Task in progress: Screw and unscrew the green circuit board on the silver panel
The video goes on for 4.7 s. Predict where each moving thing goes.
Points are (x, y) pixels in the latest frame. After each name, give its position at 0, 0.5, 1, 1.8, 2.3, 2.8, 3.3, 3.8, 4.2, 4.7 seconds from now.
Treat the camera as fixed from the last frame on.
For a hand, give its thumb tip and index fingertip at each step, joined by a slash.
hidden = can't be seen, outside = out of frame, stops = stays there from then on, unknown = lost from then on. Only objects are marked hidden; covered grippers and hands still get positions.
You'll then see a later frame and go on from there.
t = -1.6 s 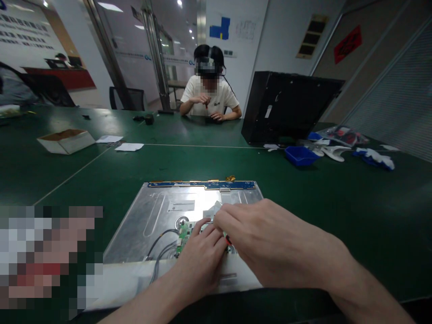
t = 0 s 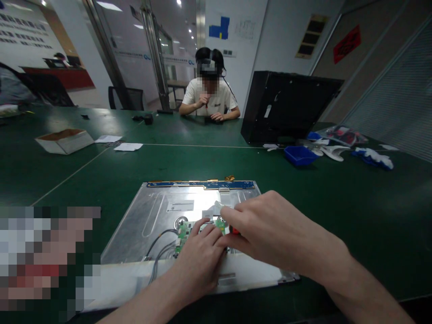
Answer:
orange and black screwdriver: (234, 231) (231, 231) (230, 239) (232, 236) (231, 238) (234, 230) (230, 234) (236, 241) stops
right hand: (226, 231)/(233, 230) (236, 233)/(226, 233) (229, 237)/(225, 235) (226, 237)/(225, 231) (218, 243)/(217, 227) (220, 232)/(225, 220) (224, 240)/(224, 234) (230, 254)/(220, 233) (233, 253)/(223, 237) (227, 251)/(227, 239)

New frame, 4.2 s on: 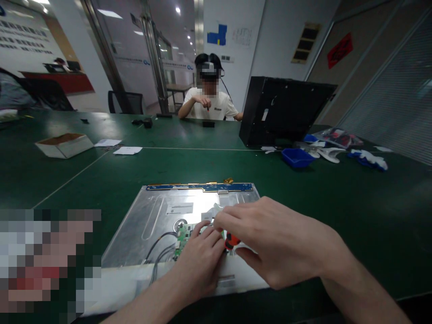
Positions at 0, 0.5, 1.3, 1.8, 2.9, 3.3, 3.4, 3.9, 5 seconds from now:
left hand: (221, 259)/(233, 246) (219, 259)/(234, 246) (220, 256)/(231, 248) (222, 258)/(230, 248) (222, 255)/(229, 247) (222, 254)/(232, 245) (224, 252)/(231, 246) (224, 252)/(230, 247) (226, 249)/(230, 245)
right hand: (231, 253)/(222, 238) (226, 251)/(225, 239) (224, 241)/(219, 229) (230, 235)/(224, 232) (227, 243)/(222, 230) (226, 247)/(221, 231) (227, 239)/(224, 230) (232, 245)/(222, 232) (236, 237)/(223, 228)

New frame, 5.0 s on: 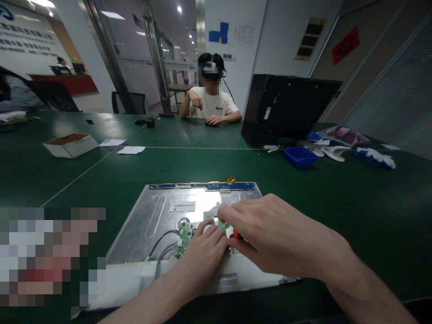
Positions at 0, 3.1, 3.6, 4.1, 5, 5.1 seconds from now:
orange and black screwdriver: (235, 234) hidden hidden (281, 256) (238, 193) (236, 193)

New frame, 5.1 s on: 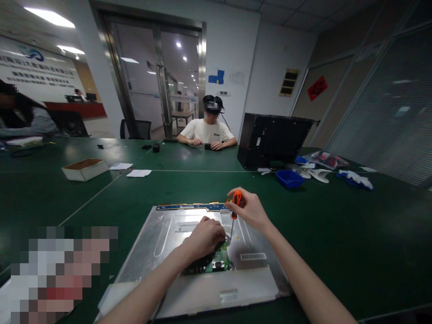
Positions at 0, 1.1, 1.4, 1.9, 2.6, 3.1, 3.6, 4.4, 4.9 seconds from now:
orange and black screwdriver: (235, 212) (233, 217) (231, 218) (229, 216) (229, 217) (231, 217) (229, 212) (230, 217) (227, 217)
right hand: (227, 206)/(231, 198) (229, 211)/(230, 198) (227, 213)/(228, 199) (228, 213)/(227, 201) (232, 214)/(230, 202) (231, 214)/(234, 201) (223, 201)/(234, 208) (227, 218)/(222, 210) (224, 220)/(223, 209)

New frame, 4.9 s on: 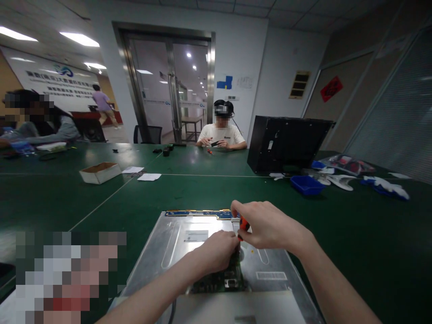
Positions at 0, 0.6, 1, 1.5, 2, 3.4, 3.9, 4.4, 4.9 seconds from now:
right hand: (238, 231)/(237, 219) (235, 228)/(241, 218) (242, 229)/(239, 217) (242, 223)/(243, 218) (240, 224)/(240, 216) (242, 228)/(238, 217) (238, 230)/(238, 216) stops

